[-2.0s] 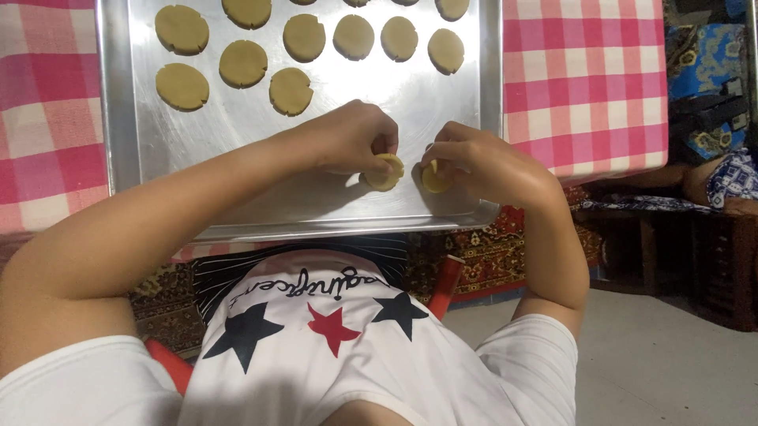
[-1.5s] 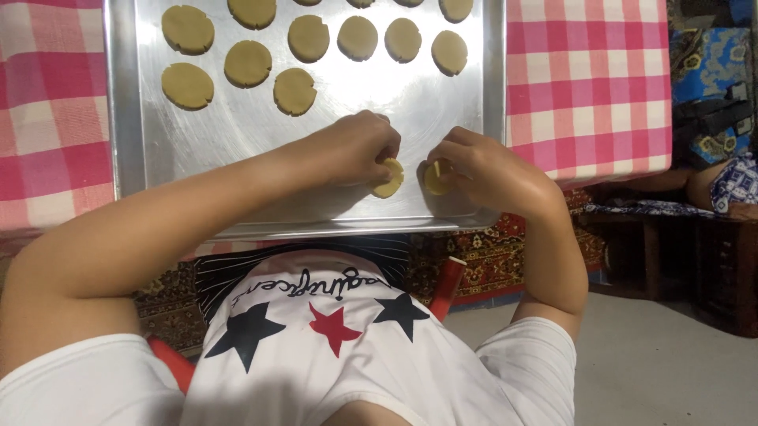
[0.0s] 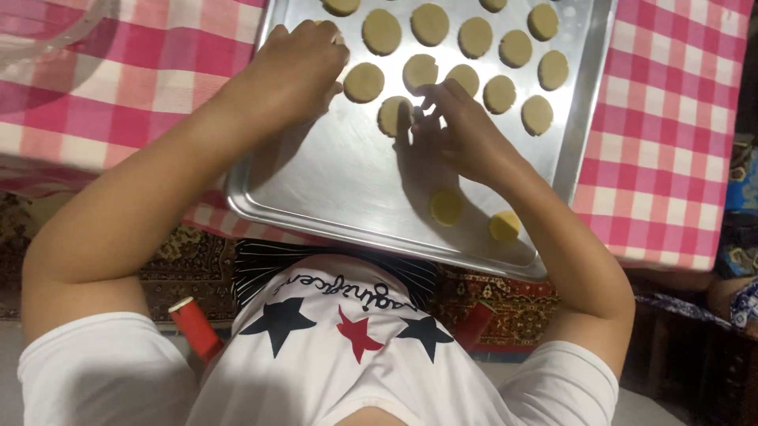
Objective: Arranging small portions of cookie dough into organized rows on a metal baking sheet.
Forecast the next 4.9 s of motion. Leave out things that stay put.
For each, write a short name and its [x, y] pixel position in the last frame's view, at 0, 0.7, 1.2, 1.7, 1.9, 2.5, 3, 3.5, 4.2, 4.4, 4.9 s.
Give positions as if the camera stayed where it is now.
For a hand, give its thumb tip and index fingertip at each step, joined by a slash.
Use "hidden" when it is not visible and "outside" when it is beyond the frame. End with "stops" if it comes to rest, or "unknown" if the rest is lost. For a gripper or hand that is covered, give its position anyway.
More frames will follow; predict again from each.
round cookie dough piece: [312, 88] [316, 94] [315, 127] [312, 170] stops
round cookie dough piece: [396, 116] [393, 124] [391, 151] [397, 192] [394, 193] [380, 192] stops
round cookie dough piece: [322, 40] [322, 40] [322, 40] [322, 40] [322, 40] [322, 40] [322, 40] [333, 51] [331, 67] [330, 97] [328, 109]
round cookie dough piece: [364, 82] [364, 82] [364, 82] [364, 82] [364, 82] [364, 82] [364, 82] [361, 86] [393, 129] stops
left hand: [334, 85]/[334, 70] [289, 88]/[310, 77] [313, 124]/[312, 121] [310, 167]/[309, 161] [308, 167]/[307, 161] [304, 175]/[312, 160] [325, 116]/[335, 86] [315, 59]/[327, 34] [332, 58]/[338, 50] [336, 88]/[342, 76] [329, 98]/[331, 95]
right hand: [421, 135]/[414, 103] [404, 119]/[404, 107] [399, 146]/[395, 144] [410, 190]/[390, 177] [428, 193]/[388, 177] [380, 191]/[365, 171] [397, 140]/[386, 119] [383, 92]/[373, 78] [407, 124]/[403, 115] [424, 126]/[404, 117] [418, 134]/[393, 113]

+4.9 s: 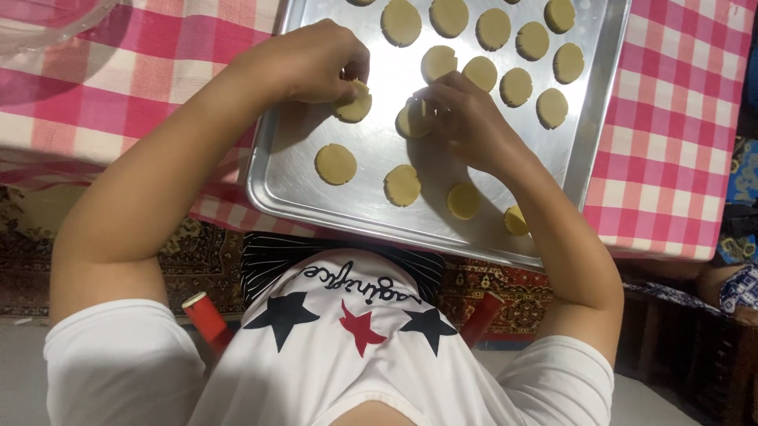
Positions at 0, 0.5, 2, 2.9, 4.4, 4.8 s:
round cookie dough piece: [438, 63] [438, 63] [440, 64] [482, 145] stops
round cookie dough piece: [515, 86] [515, 86] [515, 86] [515, 86] [565, 158] [539, 167]
left hand: [353, 91]/[354, 88] [351, 94]/[354, 88] [411, 57]/[425, 33] [480, 135]/[483, 124] [469, 165]/[488, 133] [526, 113]/[544, 68]
right hand: [441, 127]/[417, 107] [438, 132]/[416, 105] [470, 60]/[444, 46] [501, 145]/[498, 135] [569, 158]/[572, 146] [551, 170]/[545, 155]

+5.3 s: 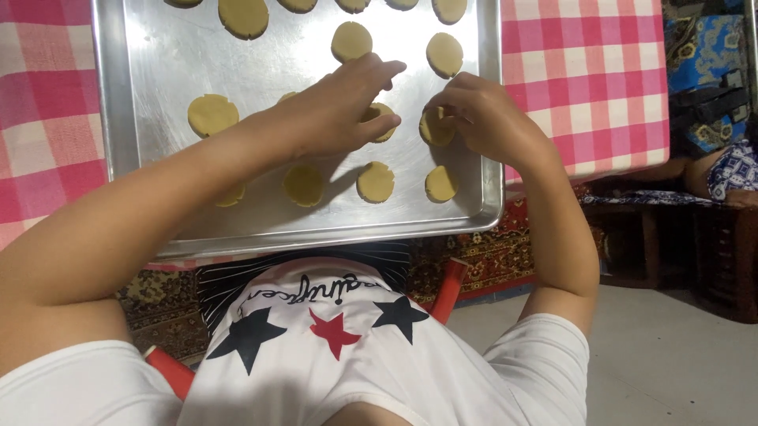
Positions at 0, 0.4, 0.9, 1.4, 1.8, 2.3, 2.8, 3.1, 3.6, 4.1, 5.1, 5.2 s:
round cookie dough piece: [444, 54] [442, 52] [448, 59] [469, 70] [471, 63] [476, 21] [406, 4] [366, 17] [400, 23] [439, 56] [438, 73] [436, 73]
round cookie dough piece: [449, 7] [449, 7] [449, 7] [449, 7] [447, 9] outside [384, 27] [350, 29] [381, 32] [421, 65] [388, 28] [387, 28]
left hand: [396, 121]/[401, 71] [399, 79]/[412, 48] [400, 12]/outside [431, 8]/outside [428, 2]/[442, 0] outside outside/[400, 35] [363, 10]/[361, 36] [397, 18]/[376, 45] [437, 52]/[422, 74] [398, 41]/[403, 33] [395, 42]/[400, 32]
right hand: [455, 115]/[437, 107] [464, 46]/[454, 33] [475, 58]/[454, 35] [481, 63]/[474, 48] [479, 51]/[470, 41] [478, 10]/[473, 2] [404, 7]/outside outside [433, 58]/[420, 49] [465, 124]/[436, 109] [441, 62]/[446, 47] [440, 62]/[443, 52]

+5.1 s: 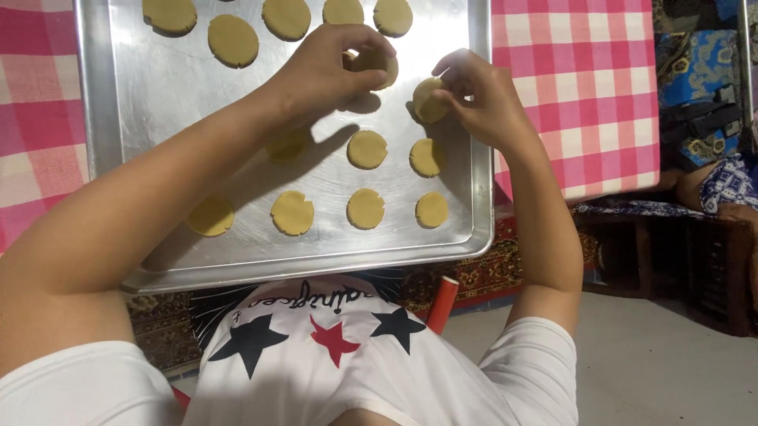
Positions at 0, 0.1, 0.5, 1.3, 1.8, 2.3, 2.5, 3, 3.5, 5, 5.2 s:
round cookie dough piece: [344, 70] [344, 70] [344, 70] [344, 70] [344, 70] [344, 70] [344, 70] [343, 76] [361, 87] [356, 95] [356, 95]
round cookie dough piece: [377, 69] [376, 69] [378, 39] [372, 13] [422, 31] stops
round cookie dough piece: [392, 15] [392, 15] [392, 15] [400, 2] outside [492, 22] [483, 24] [418, 33] [413, 36] [377, 143] hidden
left hand: [388, 78]/[393, 71] [384, 79]/[389, 70] [370, 30]/[371, 15] [370, 15]/[378, 5] [422, 17]/[426, 5] [419, 21]/[421, 15] outside [320, 68]/[318, 68] [362, 80]/[361, 58] [348, 149]/[345, 129] [332, 61]/[333, 36]
right hand: [433, 92]/[437, 78] [431, 92]/[435, 82] [428, 94]/[428, 93] [403, 22]/outside outside [487, 30]/[492, 13] [479, 27]/[480, 14] [421, 29]/[419, 32] [416, 35]/[410, 32] [362, 151]/[358, 135] [384, 92]/[381, 90]

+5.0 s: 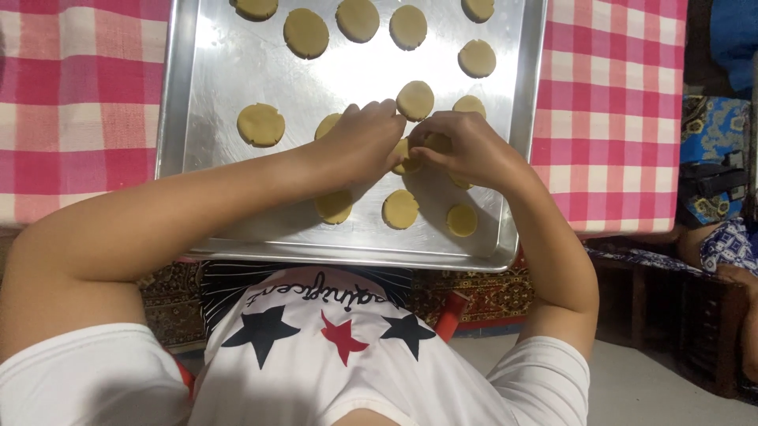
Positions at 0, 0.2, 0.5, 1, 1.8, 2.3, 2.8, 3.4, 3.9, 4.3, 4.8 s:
round cookie dough piece: [436, 144] hidden hidden hidden hidden hidden [441, 89] [415, 67] [364, 27] [364, 26] [355, 23]
round cookie dough piece: [407, 26] [407, 26] [411, 29] [413, 32] [415, 41] stops
round cookie dough piece: [358, 18] [358, 18] hidden hidden hidden [361, 20] [358, 21] [348, 82] stops
round cookie dough piece: [306, 33] [306, 33] [306, 33] [306, 33] [306, 33] [306, 33] [306, 33] [310, 36] [313, 38] [313, 40] [279, 54]
left hand: [396, 149]/[395, 131] [397, 66]/[401, 43] [404, 27]/[409, 13] [406, 21]/[407, 23] [415, 8]/outside [346, 16]/[347, 15] [361, 11]/[364, 1] [343, 68]/[349, 56] [299, 39]/[303, 17] [300, 43]/[305, 19] [266, 46]/[276, 24]
right hand: [412, 152]/[409, 138] [441, 101]/[437, 99] [440, 73]/[435, 68] [416, 93]/[417, 84] [426, 119]/[424, 77] [421, 104]/[412, 56] [413, 91]/[411, 53] [425, 52]/[400, 37] [383, 15]/outside [365, 2]/outside [336, 7]/outside

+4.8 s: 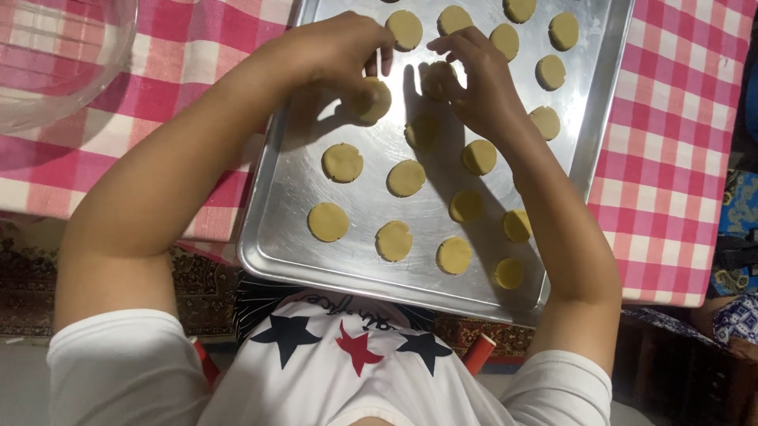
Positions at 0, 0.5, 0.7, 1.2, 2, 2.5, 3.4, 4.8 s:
round cookie dough piece: [368, 101] [351, 112] stops
round cookie dough piece: [358, 48] [358, 48] [359, 50] [358, 51] [376, 55] [371, 63] stops
round cookie dough piece: [403, 30] [403, 30] [402, 30] [400, 40] [465, 44] [396, 18] [414, 21] [382, 29]
left hand: [368, 98]/[379, 79] [351, 89]/[341, 80] [359, 54]/[347, 35] [346, 48]/[341, 60] [372, 53]/[376, 36] [357, 63]/[353, 55] [368, 87]/[368, 63] [363, 29]/[365, 21]
right hand: [434, 72]/[430, 50] [407, 49]/[395, 30] [424, 29]/[414, 8] [415, 35]/[401, 21] [474, 35]/[472, 18] [406, 7]/outside [426, 14]/[424, 2] [464, 56]/[449, 47]

